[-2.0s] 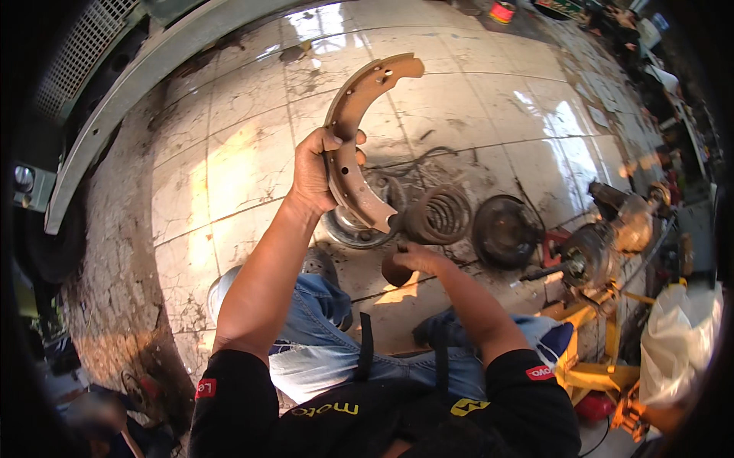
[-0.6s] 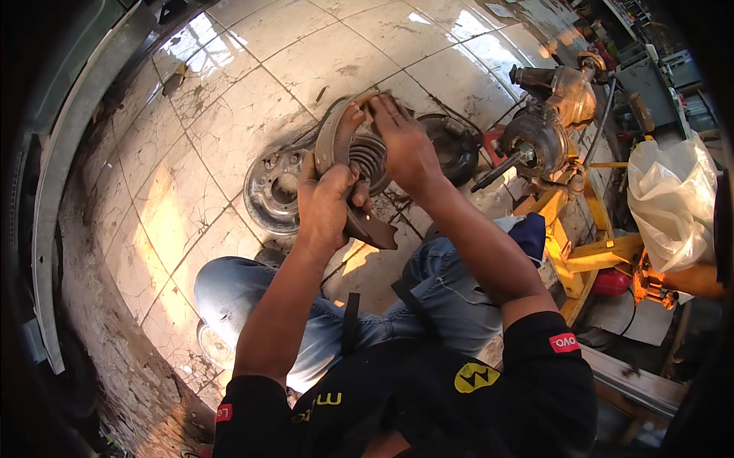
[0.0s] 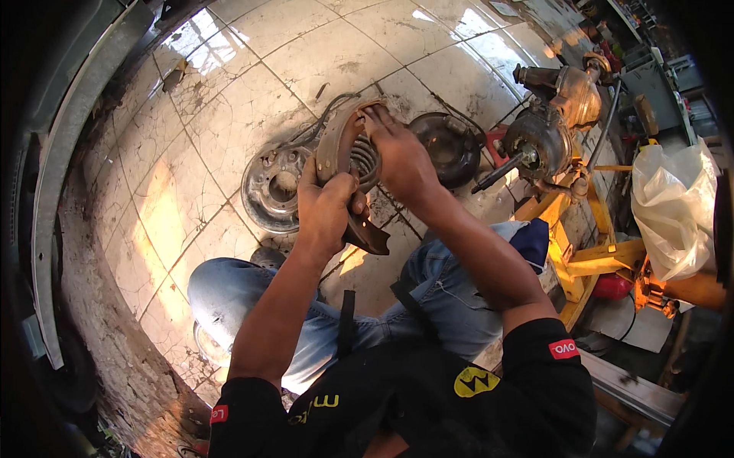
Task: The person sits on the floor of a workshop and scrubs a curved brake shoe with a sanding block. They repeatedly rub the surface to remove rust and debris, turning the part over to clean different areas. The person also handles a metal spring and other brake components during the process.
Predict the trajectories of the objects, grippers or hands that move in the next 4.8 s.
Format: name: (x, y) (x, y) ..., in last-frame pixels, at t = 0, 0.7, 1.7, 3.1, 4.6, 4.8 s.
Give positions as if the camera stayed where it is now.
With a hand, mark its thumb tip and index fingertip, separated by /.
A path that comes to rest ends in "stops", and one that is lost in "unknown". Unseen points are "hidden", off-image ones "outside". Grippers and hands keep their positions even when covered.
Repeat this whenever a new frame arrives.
brown sandpaper piece: (367, 109) (363, 111) (365, 118) (361, 112) (365, 114) (403, 101)
left hand: (348, 178)/(349, 159) (341, 171)/(345, 165) (345, 172)/(346, 157) (344, 165)/(345, 154) (340, 175)/(347, 160) (330, 174)/(333, 166)
right hand: (383, 143)/(372, 110) (371, 152)/(361, 115) (373, 155)/(365, 119) (367, 150)/(363, 114) (374, 150)/(370, 117) (398, 129)/(398, 100)

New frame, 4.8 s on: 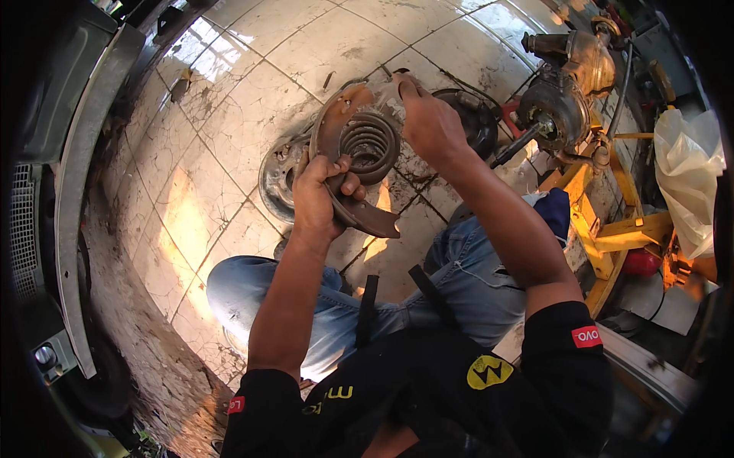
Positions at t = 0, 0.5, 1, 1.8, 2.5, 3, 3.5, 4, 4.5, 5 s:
curved rusty brake shoe: (325, 157) (332, 159) (328, 155) (336, 155) (335, 151) (350, 142) (334, 149) (332, 157) (340, 152) (339, 157)
brown sandpaper piece: (404, 80) (370, 105) (396, 93) (396, 109) (397, 111) (402, 111) (409, 78) (373, 99) (394, 87) (387, 82)
left hand: (335, 163)/(337, 154) (346, 169)/(349, 156) (336, 172)/(344, 153) (345, 175)/(349, 146) (338, 167)/(349, 147) (358, 178)/(354, 142) (331, 160)/(344, 161) (334, 164)/(341, 165) (342, 159)/(350, 160) (340, 162)/(350, 163)
right hand: (403, 110)/(399, 80) (383, 132)/(373, 102) (396, 108)/(392, 95) (408, 76)/(385, 77) (419, 76)/(397, 79) (425, 79)/(395, 82) (429, 64)/(405, 69) (375, 134)/(368, 97) (397, 94)/(404, 64) (388, 91)/(399, 73)

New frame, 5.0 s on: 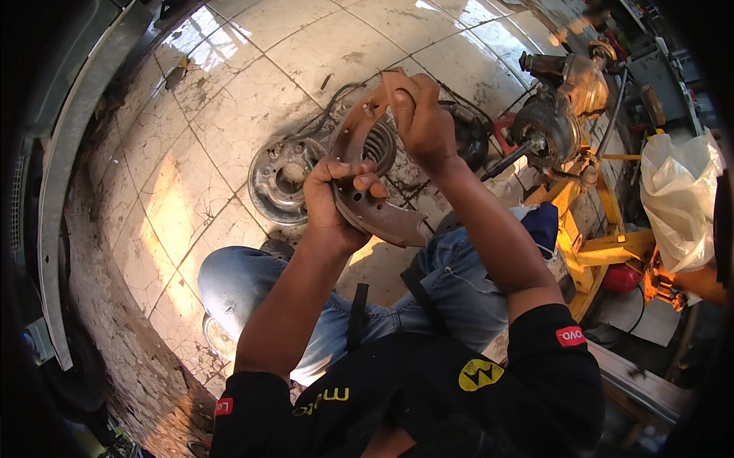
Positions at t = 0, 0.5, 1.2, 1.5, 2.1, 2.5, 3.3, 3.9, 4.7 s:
curved rusty brake shoe: (345, 158) (340, 159) (336, 162) (341, 158) (343, 161) (332, 161) (324, 155) (338, 160) (334, 161)
brown sandpaper piece: (397, 89) (386, 100) (386, 116) (395, 91) (404, 92) (385, 122) (383, 129) (388, 115) (391, 122)
left hand: (346, 163)/(355, 165) (341, 164)/(351, 168) (338, 164)/(348, 168) (343, 166)/(351, 172) (343, 165)/(351, 171) (335, 164)/(344, 169) (326, 160)/(335, 164) (332, 165)/(341, 169) (330, 167)/(339, 171)
right hand: (396, 98)/(409, 82) (392, 104)/(404, 87) (391, 109)/(391, 88) (398, 99)/(412, 81) (401, 103)/(413, 87) (393, 116)/(404, 98) (383, 132)/(389, 113) (393, 116)/(400, 99) (395, 116)/(397, 101)

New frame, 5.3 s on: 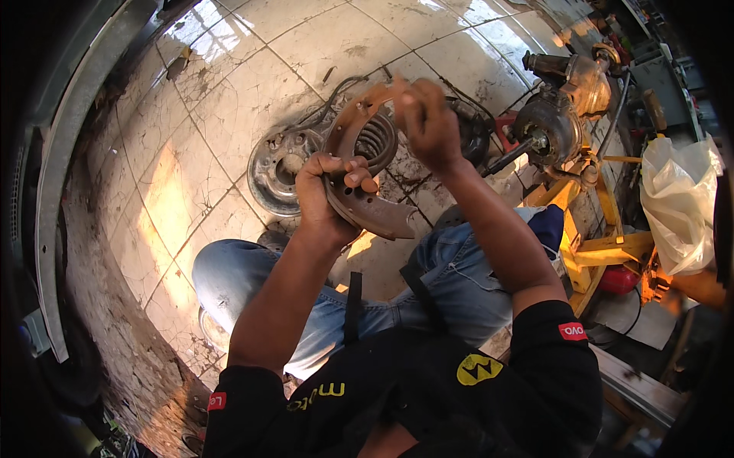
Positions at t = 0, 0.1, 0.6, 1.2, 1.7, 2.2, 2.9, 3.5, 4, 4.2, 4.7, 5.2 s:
curved rusty brake shoe: (337, 153) (338, 155) (333, 152) (334, 150) (345, 151) (328, 140) (339, 147) (337, 151) (345, 155) (342, 152) (332, 152) (336, 164)
brown sandpaper piece: (400, 96) (395, 100) (389, 117) (394, 126) (401, 113) (400, 132) (414, 113) (400, 135) (390, 144) (416, 113) (391, 152) (412, 116)
left hand: (333, 160)/(342, 165) (333, 161)/(343, 166) (328, 157)/(338, 161) (328, 155)/(340, 161) (339, 157)/(347, 162) (324, 147)/(333, 154) (337, 155)/(344, 162) (340, 160)/(350, 151) (353, 169)/(361, 152) (351, 168)/(357, 142) (345, 170)/(349, 145) (344, 179)/(346, 169)
right hand: (400, 103)/(400, 88) (402, 102)/(402, 88) (396, 111)/(401, 94) (402, 118)/(401, 100) (408, 114)/(409, 98) (406, 123)/(408, 103) (414, 115)/(416, 102) (403, 130)/(401, 119) (394, 136)/(395, 127) (411, 115)/(413, 103) (399, 139)/(402, 121) (414, 117)/(424, 93)

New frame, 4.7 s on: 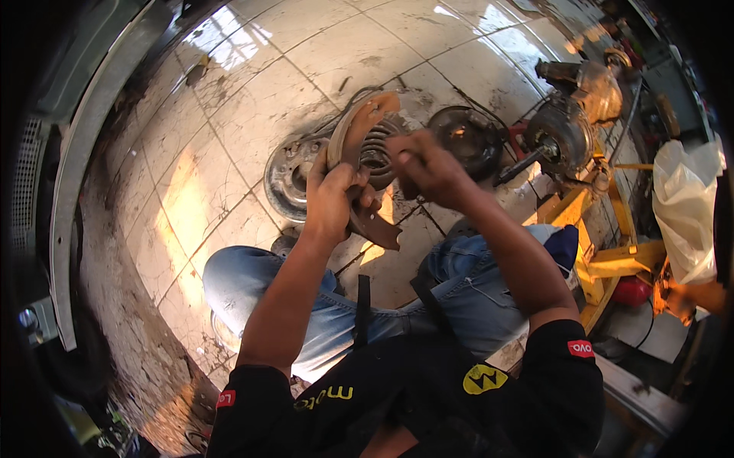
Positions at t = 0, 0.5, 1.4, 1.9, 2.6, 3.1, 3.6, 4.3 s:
curved rusty brake shoe: (343, 158) (346, 169) (347, 163) (353, 157) (351, 156) (362, 146) (352, 152) (356, 165)
brown sandpaper piece: (401, 159) (422, 123) (430, 105) (420, 92) (412, 101) (413, 113) stops
left hand: (355, 175)/(360, 152) (354, 184)/(357, 175) (351, 180)/(356, 170) (359, 177)/(366, 165) (360, 178)/(365, 153) (374, 185)/(369, 146) (366, 183)/(371, 152) (361, 181)/(369, 158)
right hand: (409, 146)/(412, 128) (424, 124)/(434, 101) (431, 103)/(442, 100) (420, 112)/(416, 107) (412, 88)/(394, 88) (443, 83)/(404, 85) (453, 83)/(401, 82) (440, 85)/(406, 84)

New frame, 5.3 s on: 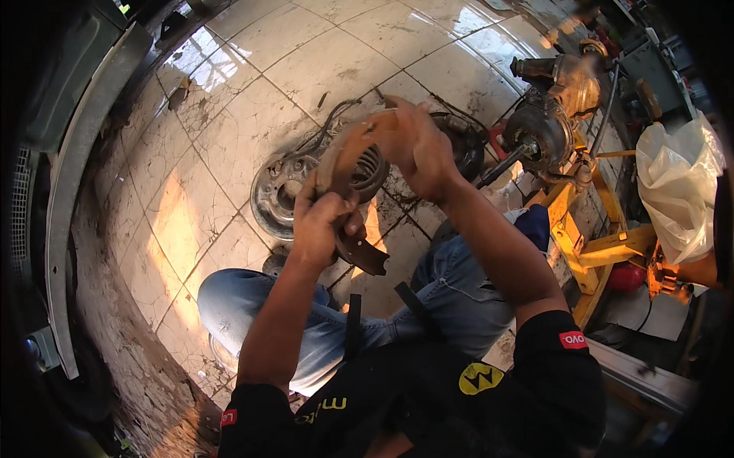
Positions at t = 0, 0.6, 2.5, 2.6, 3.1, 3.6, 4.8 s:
curved rusty brake shoe: (334, 181) (327, 182) (350, 172) (344, 169) (367, 175) stops
brown sandpaper piece: (393, 131) (394, 140) (405, 110) (394, 108) (386, 107) (388, 105) (377, 111)
left hand: (346, 202)/(348, 170) (338, 206)/(344, 175) (353, 210)/(343, 172) stops
right hand: (420, 101)/(386, 101) (422, 105)/(381, 108) (434, 108)/(404, 92) (418, 102)/(394, 99) (410, 99)/(382, 108) (413, 99)/(387, 112) (402, 119)/(371, 111)

